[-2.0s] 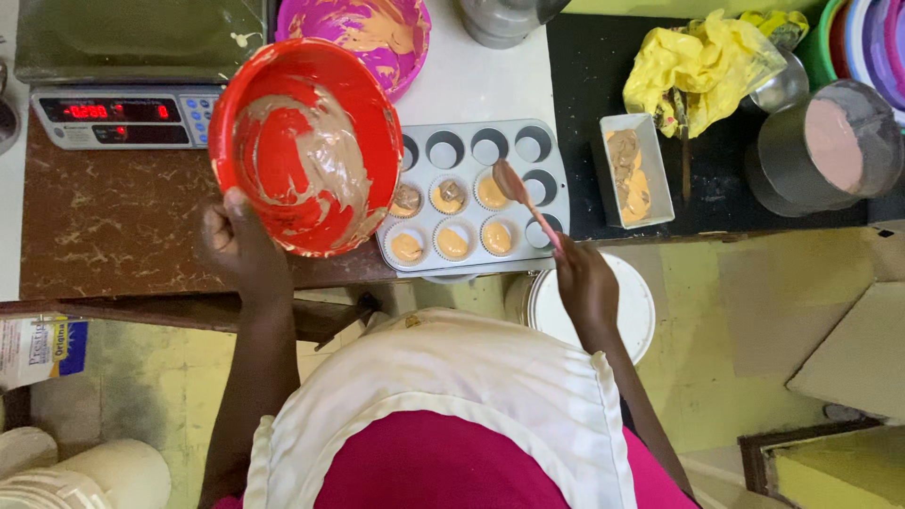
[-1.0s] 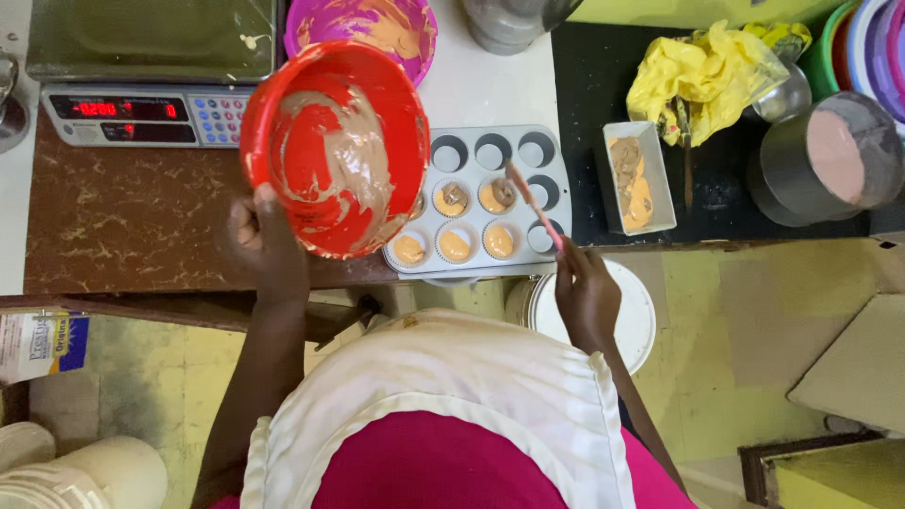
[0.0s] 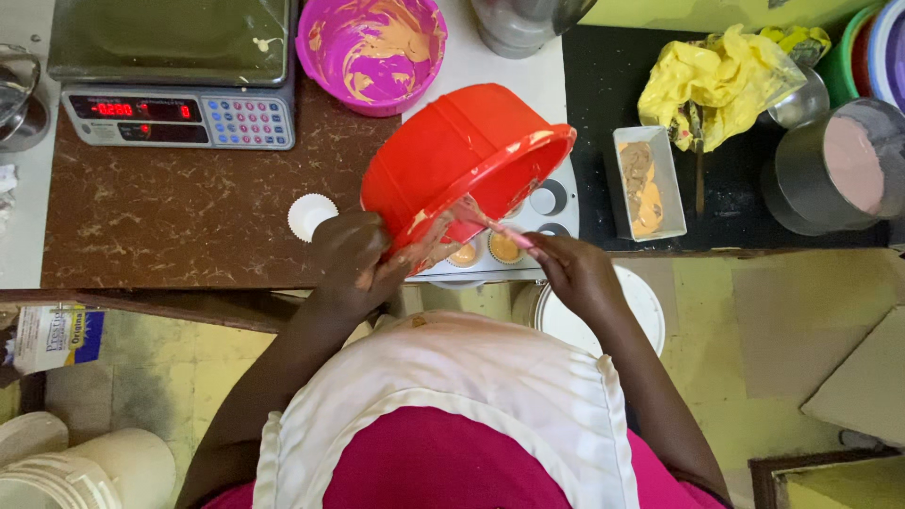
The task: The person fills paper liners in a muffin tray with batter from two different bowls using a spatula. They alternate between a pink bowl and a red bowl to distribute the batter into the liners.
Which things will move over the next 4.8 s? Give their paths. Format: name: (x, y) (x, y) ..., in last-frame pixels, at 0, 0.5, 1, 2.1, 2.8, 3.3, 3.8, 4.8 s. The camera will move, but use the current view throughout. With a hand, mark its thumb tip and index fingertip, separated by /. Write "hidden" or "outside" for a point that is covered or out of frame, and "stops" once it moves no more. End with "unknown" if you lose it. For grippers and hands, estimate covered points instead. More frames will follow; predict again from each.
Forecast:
red plastic bowl: (460, 170) (376, 136) (272, 151) (380, 182) (389, 141) (341, 138) (342, 140) (446, 194)
pink spatula: (489, 223) (457, 253) (447, 258) (440, 215) (442, 263) (495, 257) (495, 260) (481, 227)
left hand: (412, 244)/(398, 237) (325, 188)/(336, 196) (229, 205)/(250, 235) (330, 211)/(316, 244) (341, 181)/(341, 209) (281, 171)/(291, 208) (283, 177)/(295, 211) (404, 237)/(379, 258)
right hand: (531, 252)/(524, 236) (506, 289)/(484, 288) (490, 291)/(483, 272) (502, 249)/(495, 231) (499, 294)/(479, 298) (536, 301)/(533, 281) (533, 301)/(532, 285) (527, 251)/(523, 237)

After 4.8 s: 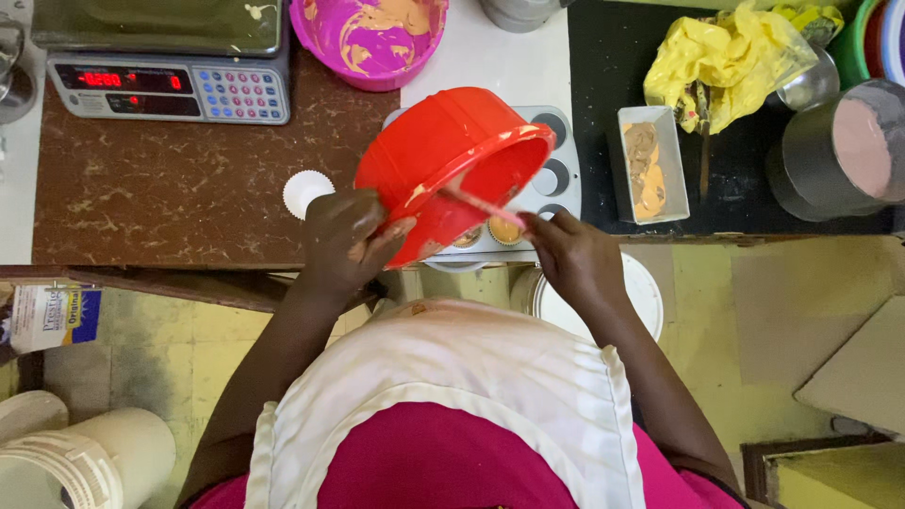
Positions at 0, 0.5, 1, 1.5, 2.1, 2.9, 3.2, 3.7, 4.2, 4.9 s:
red plastic bowl: (448, 170) (453, 156) (426, 112) (344, 102) (284, 92) (420, 115) (406, 115) (383, 147) (351, 218) (277, 177)
pink spatula: (484, 206) (475, 203) (491, 231) (539, 242) (539, 242) (510, 202) (473, 251) (519, 221) (405, 195) (377, 190)
left hand: (405, 214)/(379, 236) (415, 211)/(395, 229) (373, 160)/(373, 182) (286, 145)/(292, 180) (222, 144)/(233, 190) (357, 134)/(364, 167) (362, 149)/(374, 175) (318, 196)/(327, 226) (342, 248)/(311, 263) (261, 258)/(230, 267)
right hand: (530, 232)/(526, 217) (528, 238)/(520, 222) (538, 287)/(518, 278) (568, 294)/(570, 275) (572, 295)/(572, 276) (561, 267)/(550, 243) (545, 292)/(525, 266) (553, 270)/(544, 252) (484, 216)/(443, 193) (436, 224)/(422, 203)

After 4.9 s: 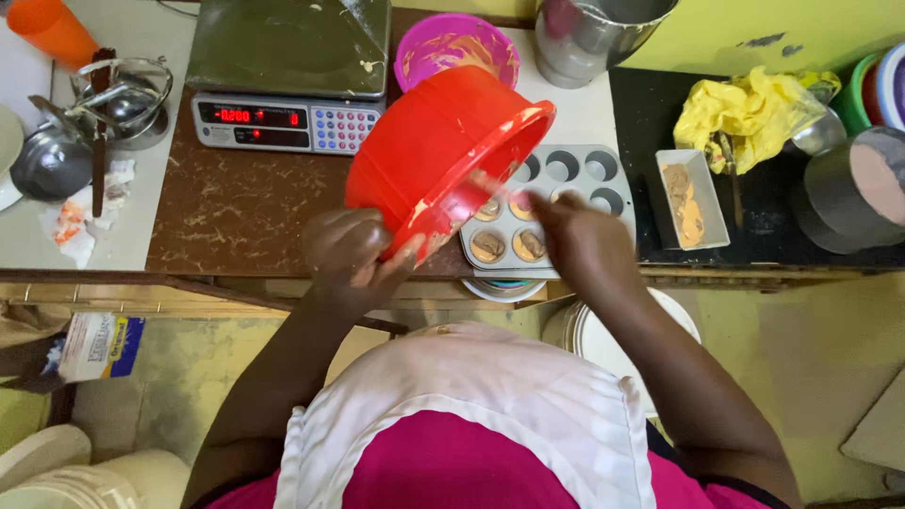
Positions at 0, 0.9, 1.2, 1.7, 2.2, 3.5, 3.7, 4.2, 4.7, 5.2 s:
red plastic bowl: (443, 163) (421, 120) (483, 128) (422, 126) (351, 146) (396, 145) (420, 143) (517, 175) (528, 147) (368, 132)
pink spatula: (495, 188) (468, 249) (494, 225) (556, 238) (573, 253) (566, 260) (562, 263) (549, 235) (511, 256) (510, 255)
left hand: (420, 228)/(390, 237) (377, 170)/(373, 201) (440, 184)/(421, 206) (384, 164)/(388, 184) (294, 185)/(298, 222) (336, 177)/(337, 205) (363, 174)/(365, 201) (476, 190)/(463, 212) (483, 178)/(469, 199) (326, 178)/(334, 203)
right hand: (544, 216)/(533, 199) (539, 282)/(524, 276) (548, 257)/(536, 247) (595, 285)/(573, 281) (591, 302)/(583, 312) (584, 308)/(582, 314) (583, 310)/(583, 317) (592, 273)/(586, 277) (562, 282)/(552, 300) (545, 297)/(547, 291)

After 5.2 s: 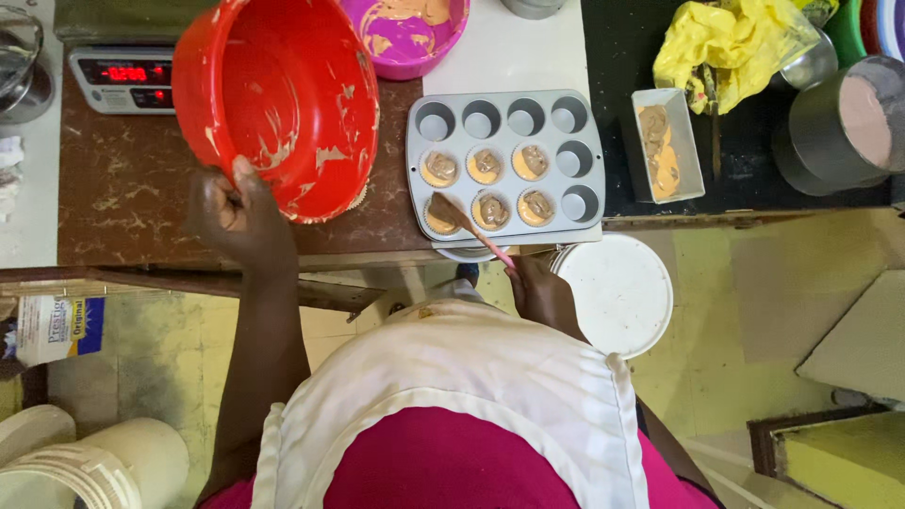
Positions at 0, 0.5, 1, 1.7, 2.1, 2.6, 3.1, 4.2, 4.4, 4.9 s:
red plastic bowl: (277, 105) (270, 118) (298, 113) (372, 80) (324, 100) (399, 118) (394, 116) (427, 95) (361, 65) (278, 105)
pink spatula: (471, 228) (473, 228) (480, 221) (461, 176) (511, 177) (492, 107) (424, 202) (449, 226) (478, 200) (468, 225)
left hand: (232, 167)/(249, 194) (221, 177)/(237, 205) (259, 172)/(263, 205) (305, 143)/(320, 163) (223, 130)/(237, 155) (366, 178)/(343, 204) (354, 154)/(335, 193) (402, 158)/(382, 184) (350, 141)/(343, 167) (246, 171)/(256, 183)
right hand: (508, 272)/(511, 265) (508, 271)/(511, 263) (515, 269)/(516, 260) (507, 247)/(497, 247) (544, 231)/(539, 213) (549, 188)/(528, 158) (487, 237)/(468, 226) (511, 263)/(490, 253) (522, 266)/(504, 251) (504, 274)/(503, 256)

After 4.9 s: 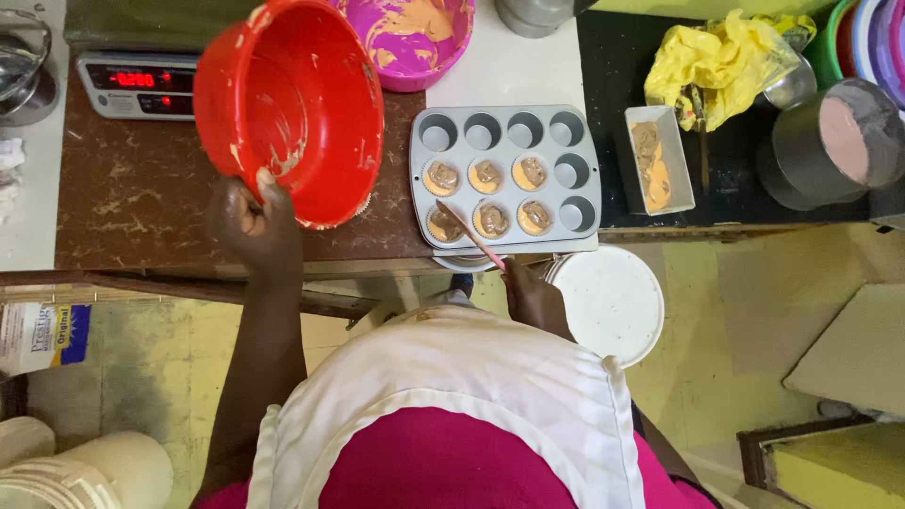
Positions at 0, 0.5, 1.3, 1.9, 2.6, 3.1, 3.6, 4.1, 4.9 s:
red plastic bowl: (290, 112) (299, 128) (395, 180) (407, 164) (417, 131) (362, 72) (348, 40) (389, 73) (180, 197)
pink spatula: (470, 233) (471, 230) (478, 134) (406, 178) (421, 178) (412, 188) (450, 150) (433, 178) (455, 190)
left hand: (257, 175)/(265, 187) (263, 186)/(269, 220) (350, 187)/(340, 220) (327, 166)/(314, 186) (363, 178)/(333, 216) (280, 134)/(298, 177) (261, 127)/(286, 160) (349, 149)/(336, 174) (157, 276)/(170, 267)
right hand: (504, 282)/(503, 264) (505, 277)/(506, 258) (537, 197)/(520, 171) (481, 212)/(454, 190) (519, 218)/(480, 186) (473, 245)/(455, 212) (509, 226)/(490, 199) (504, 229)/(488, 212) (491, 240)/(490, 223)

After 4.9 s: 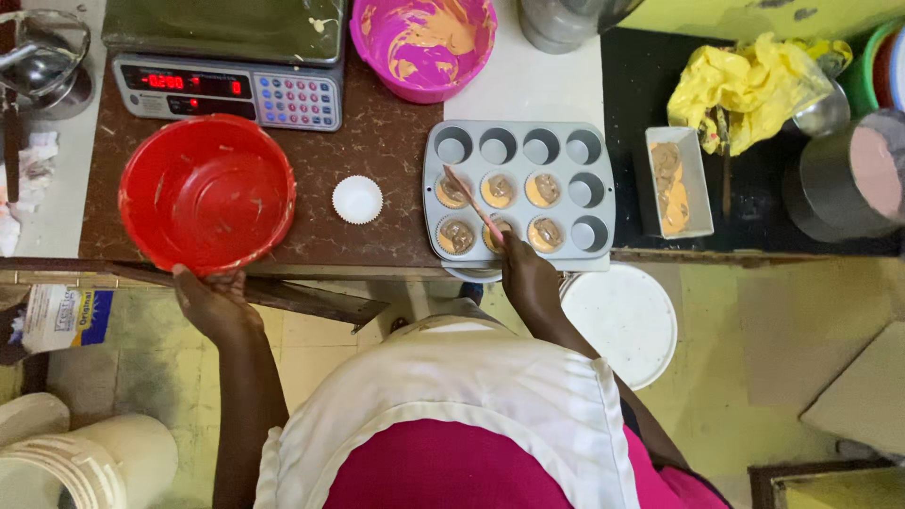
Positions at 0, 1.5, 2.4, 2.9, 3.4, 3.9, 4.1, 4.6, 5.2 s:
pink spatula: (472, 202) (476, 172) (495, 215) (524, 208) (524, 206) (521, 208) (520, 205) (544, 176) (485, 202)
pink plastic bowl: (423, 38) (447, 126) (417, 117) (377, 107) (372, 110) (378, 109) (377, 109) (405, 116) (473, 151)
left hand: (179, 270)/(192, 261) (399, 165)/(369, 194) (352, 138)/(358, 163) (307, 136)/(316, 165) (298, 139)/(306, 171) (305, 137)/(312, 170) (309, 137)/(317, 169) (341, 141)/(344, 171) (448, 219)/(425, 221)
right hand: (505, 254)/(505, 237) (546, 196)/(534, 181) (542, 272)/(525, 261) (558, 250)/(557, 236) (561, 247)/(556, 232) (558, 246)/(553, 234) (557, 244)/(553, 231) (583, 237)/(580, 217) (551, 231)/(539, 219)

